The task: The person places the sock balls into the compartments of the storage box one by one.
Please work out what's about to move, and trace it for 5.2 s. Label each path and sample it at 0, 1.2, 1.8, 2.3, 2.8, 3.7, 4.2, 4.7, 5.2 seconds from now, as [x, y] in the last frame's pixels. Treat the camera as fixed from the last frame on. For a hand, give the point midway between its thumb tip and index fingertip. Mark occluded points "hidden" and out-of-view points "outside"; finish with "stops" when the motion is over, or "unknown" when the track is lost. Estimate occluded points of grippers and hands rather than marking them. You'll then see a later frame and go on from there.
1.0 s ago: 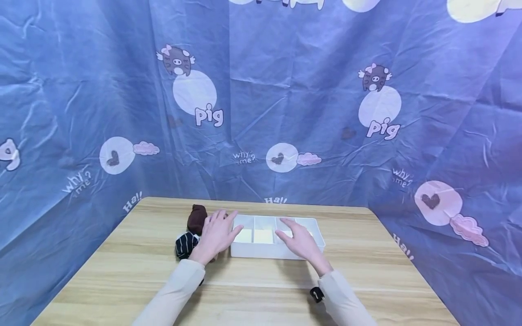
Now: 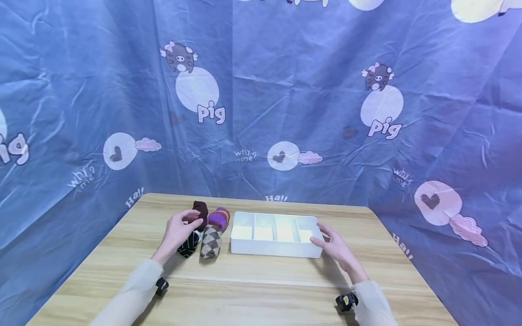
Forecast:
black sock ball with white stripes: [188, 244] [188, 244] [186, 239] [191, 228] [204, 217] [228, 221] [238, 222] [243, 224] [244, 226]
left hand: [204, 217] [197, 235] [194, 236] [197, 222] [208, 210] [233, 216] [244, 216] [251, 219] [253, 221]

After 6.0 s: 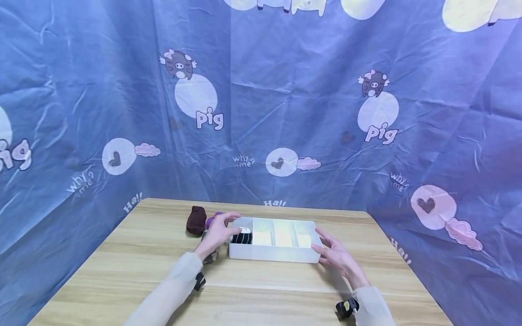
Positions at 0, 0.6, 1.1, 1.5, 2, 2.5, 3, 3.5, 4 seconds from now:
beige and brown argyle sock ball: [210, 254] [210, 254] [199, 250] [193, 249] [189, 247] [191, 246] [204, 232] [219, 225] [238, 224]
left hand: [245, 225] [231, 231] [218, 237] [208, 239] [203, 247] [204, 242] [214, 228] [228, 222] [248, 220]

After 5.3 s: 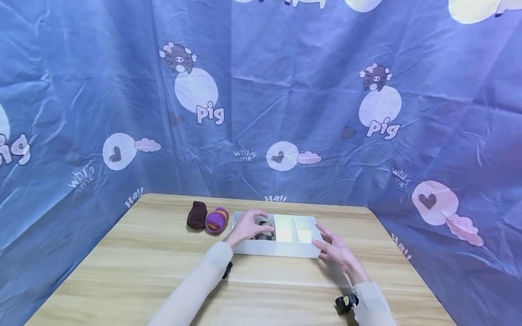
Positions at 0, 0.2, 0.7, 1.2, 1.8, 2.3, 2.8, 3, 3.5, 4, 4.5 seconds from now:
left hand: [276, 224] [274, 224] [266, 220] [238, 211] [216, 208] [205, 210] [205, 210] [206, 211] [206, 215] [204, 217] [200, 214]

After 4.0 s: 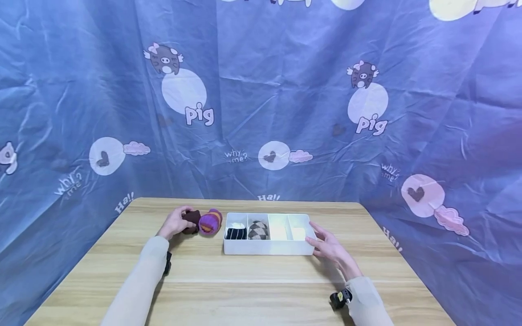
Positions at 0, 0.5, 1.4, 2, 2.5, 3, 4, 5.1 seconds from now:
dark brown sock ball: [190, 221] [188, 219] [205, 205] [233, 209] [253, 211] [271, 218] [279, 226] [280, 229]
left hand: [197, 220] [193, 216] [211, 200] [240, 204] [260, 206] [278, 213] [285, 225] [271, 216]

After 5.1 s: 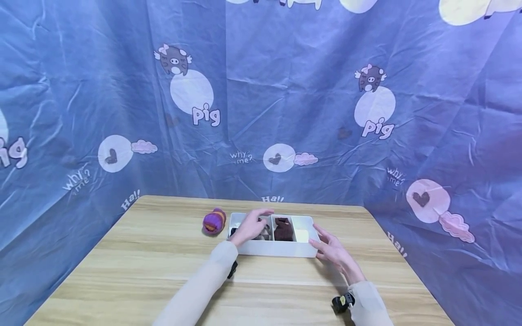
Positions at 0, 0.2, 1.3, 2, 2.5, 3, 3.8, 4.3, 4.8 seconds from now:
purple and orange sock ball: [214, 221] [214, 221] [214, 221] [214, 221] [215, 221] [213, 223] [219, 211] [232, 207] [251, 208]
left hand: [275, 217] [269, 214] [227, 214] [221, 216] [224, 218] [223, 221] [227, 206] [239, 201] [258, 202]

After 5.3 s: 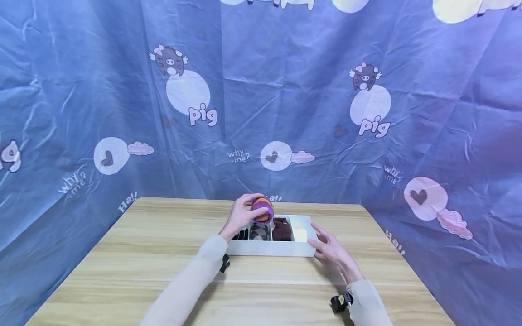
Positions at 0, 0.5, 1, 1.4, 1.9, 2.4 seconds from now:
purple and orange sock ball: [262, 210] [278, 217] [292, 218] [300, 222] [302, 226] [303, 229]
left hand: [271, 204] [287, 210] [300, 211] [309, 215] [311, 221] [308, 224]

